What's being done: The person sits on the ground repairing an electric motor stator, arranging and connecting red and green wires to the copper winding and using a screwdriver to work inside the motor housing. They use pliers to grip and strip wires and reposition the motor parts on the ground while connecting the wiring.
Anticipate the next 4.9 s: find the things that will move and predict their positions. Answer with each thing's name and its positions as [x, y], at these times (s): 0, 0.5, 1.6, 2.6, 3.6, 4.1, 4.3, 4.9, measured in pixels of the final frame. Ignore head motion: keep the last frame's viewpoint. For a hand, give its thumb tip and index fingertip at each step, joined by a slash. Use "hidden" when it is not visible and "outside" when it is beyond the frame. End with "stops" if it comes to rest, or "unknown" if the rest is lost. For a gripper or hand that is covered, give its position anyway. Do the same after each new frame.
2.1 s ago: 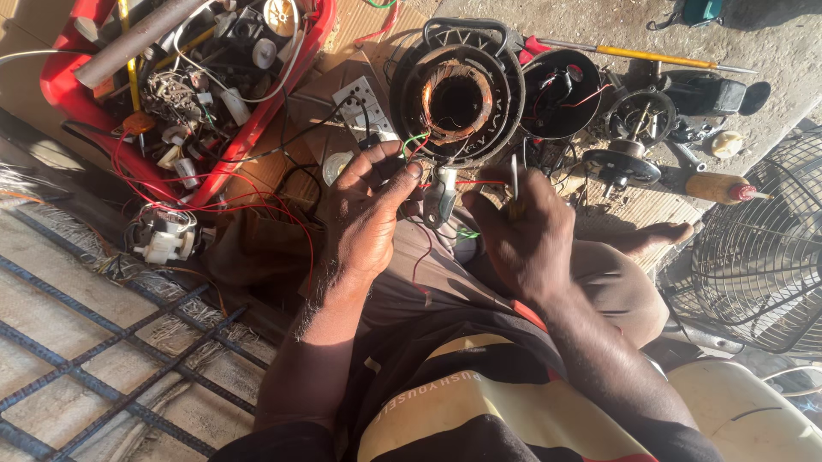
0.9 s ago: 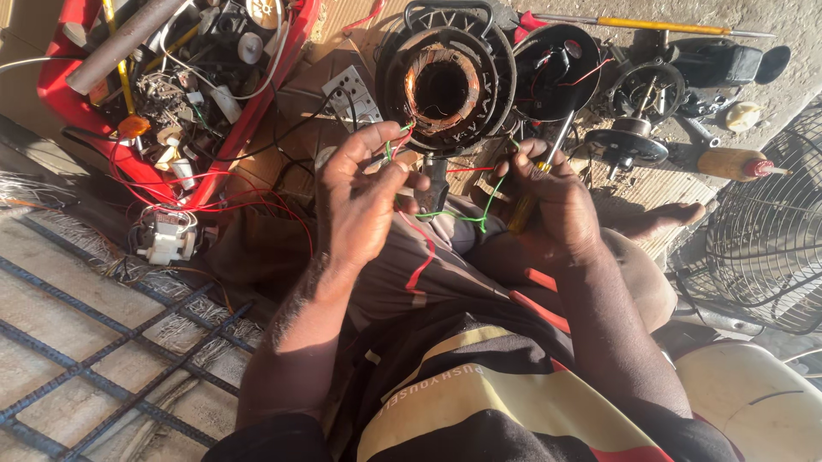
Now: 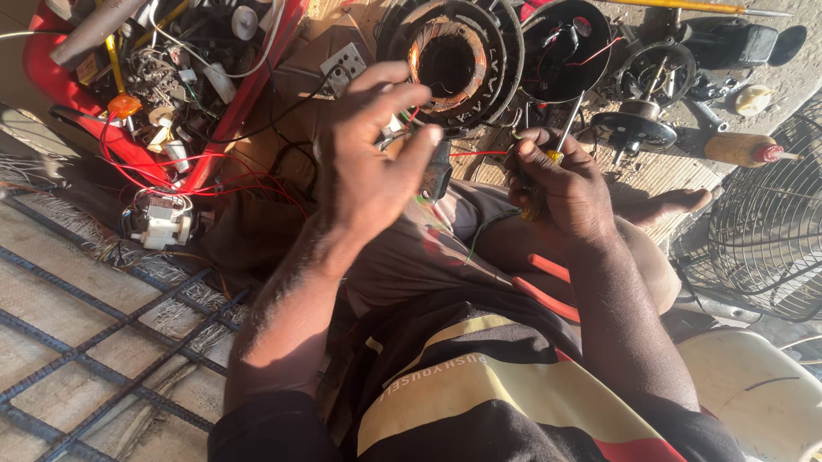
small yellow-handled screwdriver: [551, 160] [553, 161] [583, 140] [580, 196] [600, 172] [622, 199] stops
red-handled pliers: [550, 285] [550, 285] [550, 285] [550, 285] [550, 285] [600, 310] [590, 302] [719, 233]
short green wire: [482, 231] [481, 224] [497, 213] hidden [522, 202] [479, 245] [499, 238] [390, 208]
left hand: [428, 131]/[423, 94] [491, 138]/[495, 137] [492, 135]/[500, 133] [501, 140]/[510, 124] [496, 169]/[506, 167] [471, 185]/[480, 179] [501, 184]/[494, 162] [423, 115]/[420, 118]
right hand: [527, 147]/[525, 144] [517, 156]/[516, 151] [522, 145]/[525, 130] [533, 165]/[518, 154] [580, 172]/[591, 162] [638, 357]/[635, 331] [656, 358]/[649, 335] [667, 245]/[682, 203]

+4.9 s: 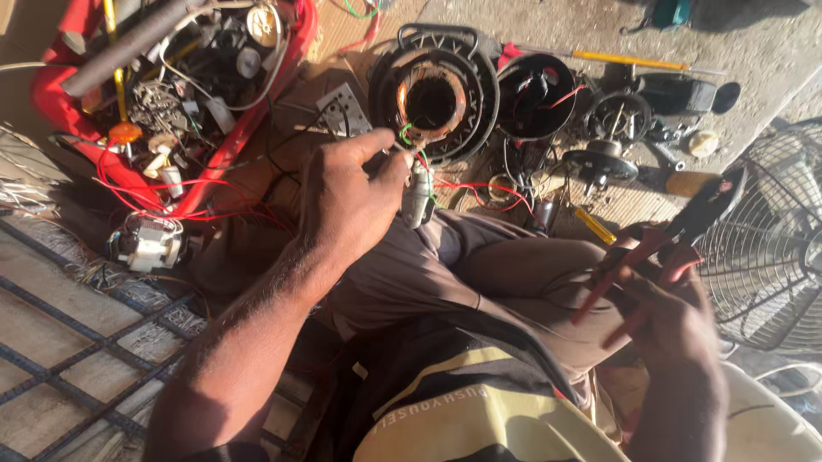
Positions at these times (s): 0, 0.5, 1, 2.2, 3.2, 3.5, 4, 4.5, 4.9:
red-handled pliers: [665, 246] [457, 243] [448, 238] [486, 273] [461, 228] [452, 228] [448, 232] [525, 296] [564, 344]
short green wire: [375, 232] [276, 203] [273, 198] [273, 126] [274, 82] [268, 91] [249, 117] [348, 201] [410, 254]
left hand: [408, 147]/[405, 151] [399, 158]/[396, 145] [397, 179]/[398, 164] [404, 121]/[410, 119] [379, 163]/[397, 159] [375, 165]/[390, 158] [359, 158]/[376, 156] [334, 225]/[324, 200] [433, 256]/[434, 258]
right hand: [633, 270]/[644, 232] [485, 321]/[468, 279] [462, 318]/[440, 289] [522, 350]/[499, 299] [481, 286]/[452, 268] [458, 295]/[443, 281] [457, 311]/[441, 270] [558, 361]/[569, 341] [613, 392]/[614, 373]

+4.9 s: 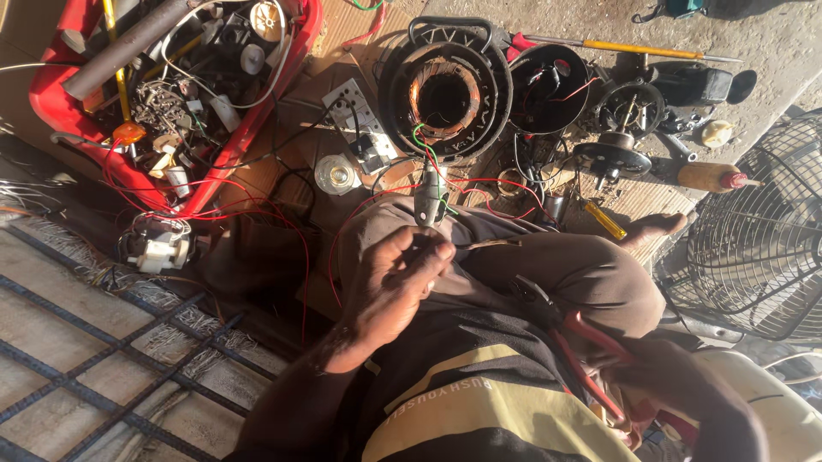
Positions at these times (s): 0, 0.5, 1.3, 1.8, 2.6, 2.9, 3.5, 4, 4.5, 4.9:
red-handled pliers: [572, 334] [551, 312] stops
short green wire: [424, 250] [483, 299] [459, 310] [465, 295] [527, 255] [512, 244] [495, 243] [499, 251] [514, 201] [529, 155]
left hand: [444, 249]/[445, 251] [488, 246]/[487, 250] [455, 253]/[447, 267] [473, 252]/[467, 255] [513, 272]/[520, 272] [493, 262]/[508, 270] [474, 255]/[486, 264] [481, 257]/[479, 254] [457, 133]/[444, 104] [422, 142]/[429, 130]
right hand: [621, 380]/[622, 361] [532, 245]/[516, 240] [806, 175]/[795, 160] [541, 212]/[535, 199] [604, 195]/[599, 187] [589, 192]/[580, 186] [575, 209]/[571, 200] [583, 219]/[579, 216] [565, 200]/[563, 189] [560, 202]/[559, 187]

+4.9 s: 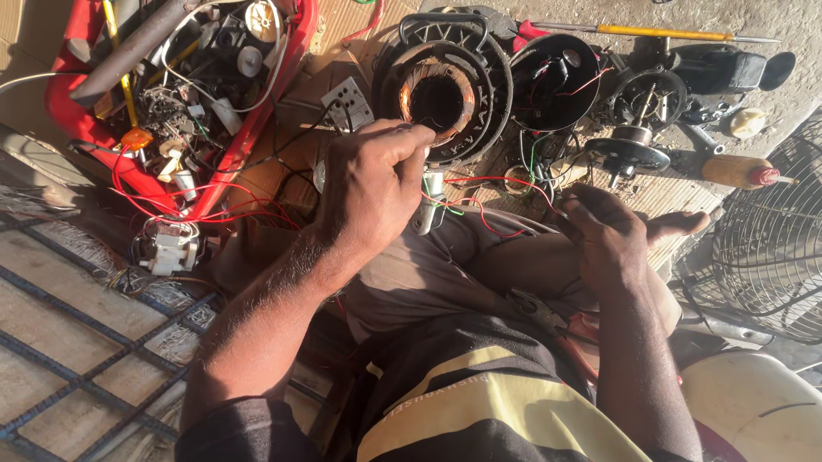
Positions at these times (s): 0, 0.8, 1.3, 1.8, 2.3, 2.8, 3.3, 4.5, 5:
left hand: [420, 144]/[426, 131] [424, 156]/[428, 138] [439, 188]/[443, 169] [441, 190]/[443, 173] [439, 195]/[440, 172] [440, 202]/[441, 182] [437, 207]/[438, 186] [453, 175]/[447, 152] [441, 160]/[431, 147]
right hand: [572, 199]/[571, 183] [443, 175]/[438, 165] [456, 188]/[449, 188] [456, 199]/[451, 192] [459, 198]/[451, 200] [455, 207]/[451, 203] [468, 214]/[466, 207] [463, 160]/[453, 155] [438, 149]/[430, 144]

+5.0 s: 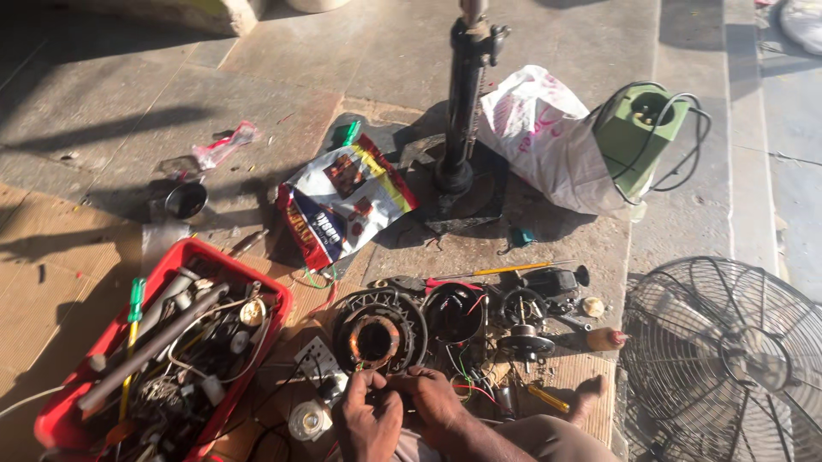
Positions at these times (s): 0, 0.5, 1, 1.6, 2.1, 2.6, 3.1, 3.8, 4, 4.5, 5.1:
left hand: [393, 387]/[383, 379] [383, 391]/[374, 381] [380, 398]/[372, 384] [377, 373]/[385, 360] [388, 375]/[401, 368] [409, 377]/[417, 371] [405, 380]/[419, 371] [401, 380]/[416, 368] [407, 379]/[420, 374] [348, 364]/[347, 354] [350, 378]/[352, 373]
right hand: [389, 379]/[383, 377] [381, 381]/[371, 384] [379, 379]/[373, 384] [394, 386]/[391, 386] [416, 376]/[411, 374] [444, 375]/[441, 378] [440, 387]/[436, 376] [432, 375]/[438, 378] [452, 379]/[459, 378] [477, 412]/[475, 409] [493, 413]/[498, 415]

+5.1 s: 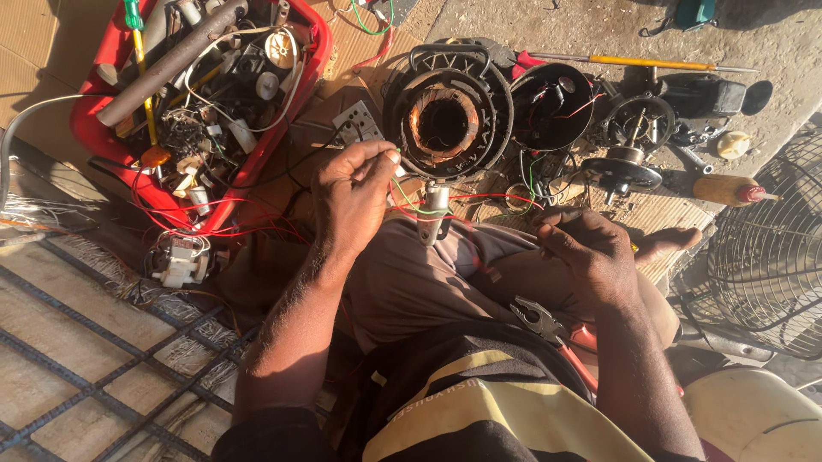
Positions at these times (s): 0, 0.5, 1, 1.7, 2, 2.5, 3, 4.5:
left hand: [396, 156]/[398, 151] [379, 137]/[385, 134] [380, 135]/[384, 132] [386, 151]/[399, 134] [394, 155]/[406, 138] [393, 154]/[402, 141] [385, 162]/[398, 158] [402, 146]/[393, 144]
right hand: [546, 231]/[551, 234] [538, 234]/[539, 233] [493, 197]/[497, 183] [437, 158]/[433, 147] [438, 158]/[434, 147] [437, 158]/[434, 147] [437, 158]/[434, 147] [425, 161]/[415, 143]

